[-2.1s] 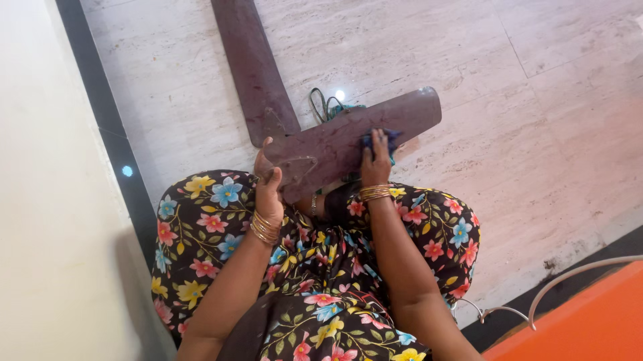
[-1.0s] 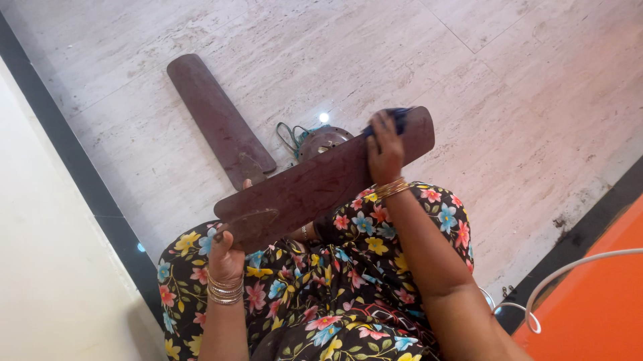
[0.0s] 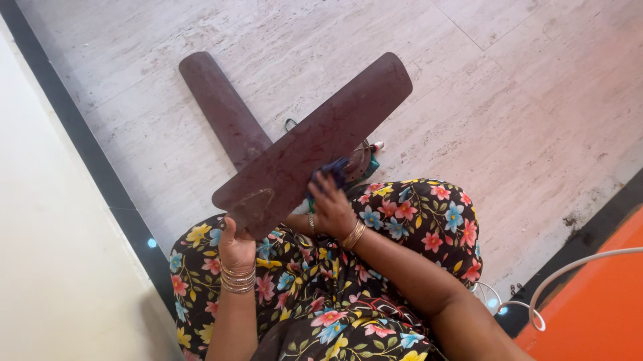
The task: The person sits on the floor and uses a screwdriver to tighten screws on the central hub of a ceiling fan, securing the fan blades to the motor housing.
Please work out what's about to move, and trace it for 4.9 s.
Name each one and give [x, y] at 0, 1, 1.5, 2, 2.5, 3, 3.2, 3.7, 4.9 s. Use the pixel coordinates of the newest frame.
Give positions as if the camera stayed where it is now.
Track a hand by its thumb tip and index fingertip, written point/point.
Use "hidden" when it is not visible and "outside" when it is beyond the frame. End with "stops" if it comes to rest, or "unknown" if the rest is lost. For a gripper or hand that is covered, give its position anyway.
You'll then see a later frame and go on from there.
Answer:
maroon fan blade: [313, 143] [367, 169] [354, 156] [330, 146] [330, 150] [331, 149] [332, 152] [335, 148] [333, 163]
dark blue cloth: [334, 172] hidden hidden [358, 167] [327, 173] [287, 211] [289, 211] [319, 186] [329, 154]
left hand: [225, 221]/[237, 203] [317, 244]/[325, 230] [293, 221]/[301, 206] [284, 213]/[293, 201] [269, 213]/[288, 202] [261, 212]/[293, 213] [274, 210]/[294, 213] [298, 214]/[296, 209] [277, 213]/[279, 202]
right hand: [315, 203]/[310, 182] [366, 184]/[351, 180] [353, 179]/[344, 174] [355, 179]/[363, 156] [320, 200]/[317, 182] [293, 250]/[278, 230] [295, 245]/[280, 233] [331, 191]/[323, 181] [335, 172]/[328, 157]

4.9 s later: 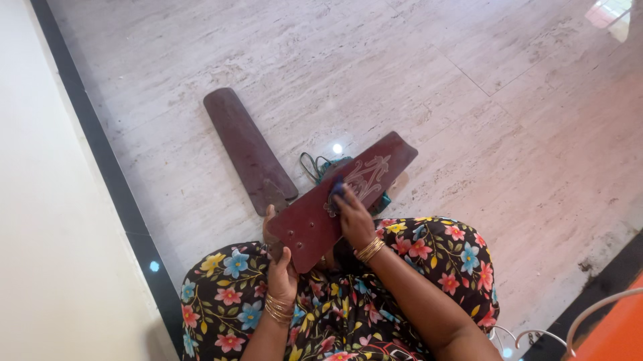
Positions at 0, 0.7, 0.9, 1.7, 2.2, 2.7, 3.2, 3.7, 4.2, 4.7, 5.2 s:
maroon fan blade: [342, 201] [359, 207] [366, 214] [348, 205] [278, 186] [238, 160] [224, 154] [220, 152] [241, 153] [245, 156] [248, 168]
dark blue cloth: [339, 193] [385, 158] [444, 152] [422, 174] [384, 188] [378, 192] [376, 198] [473, 166] stops
left hand: [286, 249]/[287, 237] [271, 256]/[279, 249] [270, 264]/[275, 250] [260, 258]/[264, 246] [228, 247]/[229, 236] [246, 195]/[244, 181] [271, 201]/[272, 184] [274, 206]/[273, 188] [286, 199]/[277, 206] [296, 209]/[283, 211] [313, 229]/[298, 213]
right hand: [344, 210]/[337, 195] [386, 177]/[381, 162] [427, 165]/[438, 149] [417, 184]/[421, 171] [383, 200]/[382, 188] [378, 204]/[376, 192] [373, 207]/[372, 197] [435, 192]/[444, 187] [395, 196]/[407, 183] [379, 203]/[393, 184] [349, 230]/[354, 205]

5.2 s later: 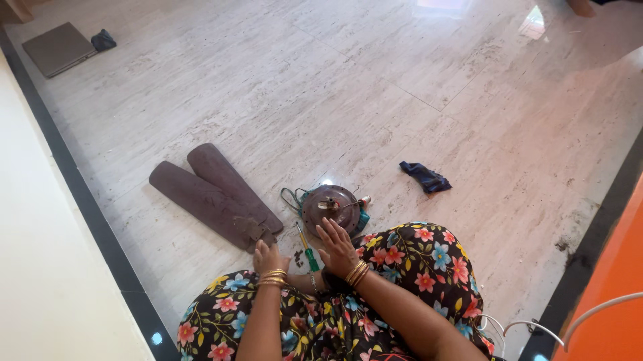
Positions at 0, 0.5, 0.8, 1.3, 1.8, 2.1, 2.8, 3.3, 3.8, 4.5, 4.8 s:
maroon fan blade: [211, 206] [198, 184] stops
green and yellow screwdriver: [307, 250] [307, 250] [307, 250] [307, 250] [307, 250] [307, 250] [307, 250] [307, 250] [307, 250] [291, 244] [293, 233]
left hand: [291, 258]/[274, 245] [319, 288]/[315, 275] [329, 323]/[331, 312] [330, 323]/[330, 326] [140, 355]/[148, 330] [208, 316]/[213, 304] outside/[217, 355] outside [136, 350]/[123, 322] [273, 163]/[273, 151] [269, 203]/[273, 207]
right hand: [321, 251]/[319, 225] [324, 269]/[326, 267] [317, 266]/[321, 264] [309, 279]/[312, 280] [342, 282]/[330, 268] [361, 246]/[355, 228] [341, 244]/[336, 225] [286, 259]/[299, 249] [318, 279]/[322, 270] [306, 270]/[299, 254] [309, 251]/[308, 242]

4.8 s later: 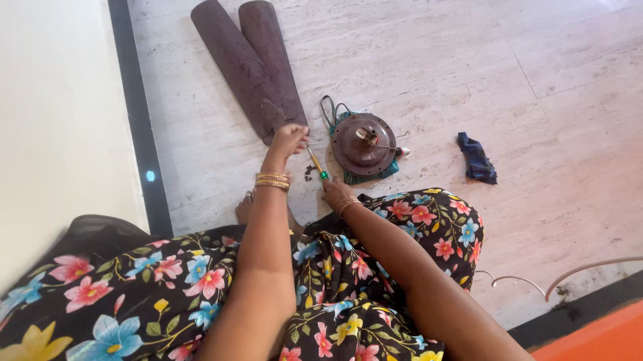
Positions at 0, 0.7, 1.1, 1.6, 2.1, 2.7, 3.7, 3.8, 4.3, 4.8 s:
green and yellow screwdriver: [318, 167] [389, 120] [382, 114] [377, 118] [374, 123] [375, 131] [361, 152] [360, 146] [368, 130] [408, 117]
round maroon fan motor housing: [364, 143] [364, 143] [365, 142] [365, 141] [364, 143] [369, 148] [381, 144] stops
left hand: [308, 125]/[309, 132] [333, 157]/[330, 163] [348, 162]/[342, 160] [347, 156]/[333, 152] [343, 157]/[339, 154] [347, 157]/[341, 157] [322, 155]/[318, 159] [321, 152]/[318, 156] [317, 152]/[316, 155] [315, 154]/[314, 157]
right hand: [322, 192]/[325, 183] [370, 145]/[377, 141] [377, 131]/[384, 120] [369, 143]/[367, 121] [369, 148]/[364, 128] [369, 156]/[368, 137] [351, 170]/[357, 168] [351, 167]/[355, 165] [363, 162]/[369, 141] [390, 145]/[401, 126]

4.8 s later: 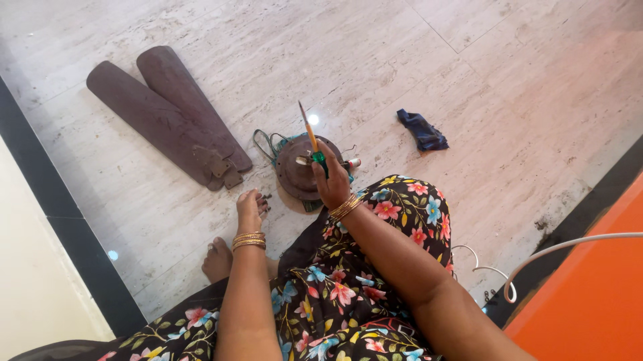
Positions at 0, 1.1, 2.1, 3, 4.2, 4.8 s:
maroon fan blade: [159, 124] [155, 119] [195, 130] [226, 146] [216, 158] [194, 179]
green and yellow screwdriver: [312, 140] [296, 172] [300, 171] [308, 159] [303, 164] [310, 148]
left hand: [256, 184]/[256, 186] [239, 172]/[241, 172] [256, 170]/[264, 171] [291, 172]/[295, 187] [245, 179]/[242, 179] [244, 185]/[239, 192]
right hand: [316, 162]/[320, 140] [306, 186]/[299, 164] [306, 190]/[306, 176] [308, 179]/[311, 164] [302, 181]/[309, 169] [309, 166]/[314, 155]

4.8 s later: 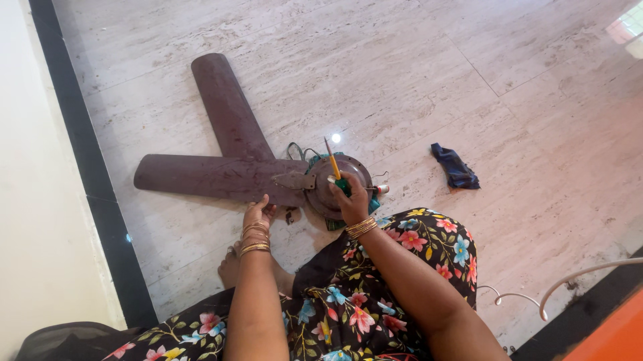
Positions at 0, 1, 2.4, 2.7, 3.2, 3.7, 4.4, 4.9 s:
green and yellow screwdriver: [336, 167] [399, 144] [318, 182] [302, 213] [292, 234] [291, 230] [332, 169] [326, 173]
left hand: [267, 193]/[260, 199] [278, 201]/[270, 205] [278, 203]/[277, 208] [278, 202]/[277, 207] [276, 203]/[270, 209] [274, 200]/[268, 206] [280, 205]/[280, 210] [280, 203]/[279, 209]
right hand: [333, 185]/[339, 175] [382, 156]/[385, 151] [319, 197]/[320, 189] [304, 226]/[311, 220] [301, 231]/[288, 224] [300, 230]/[295, 226] [319, 189]/[325, 183] [315, 185]/[314, 181]

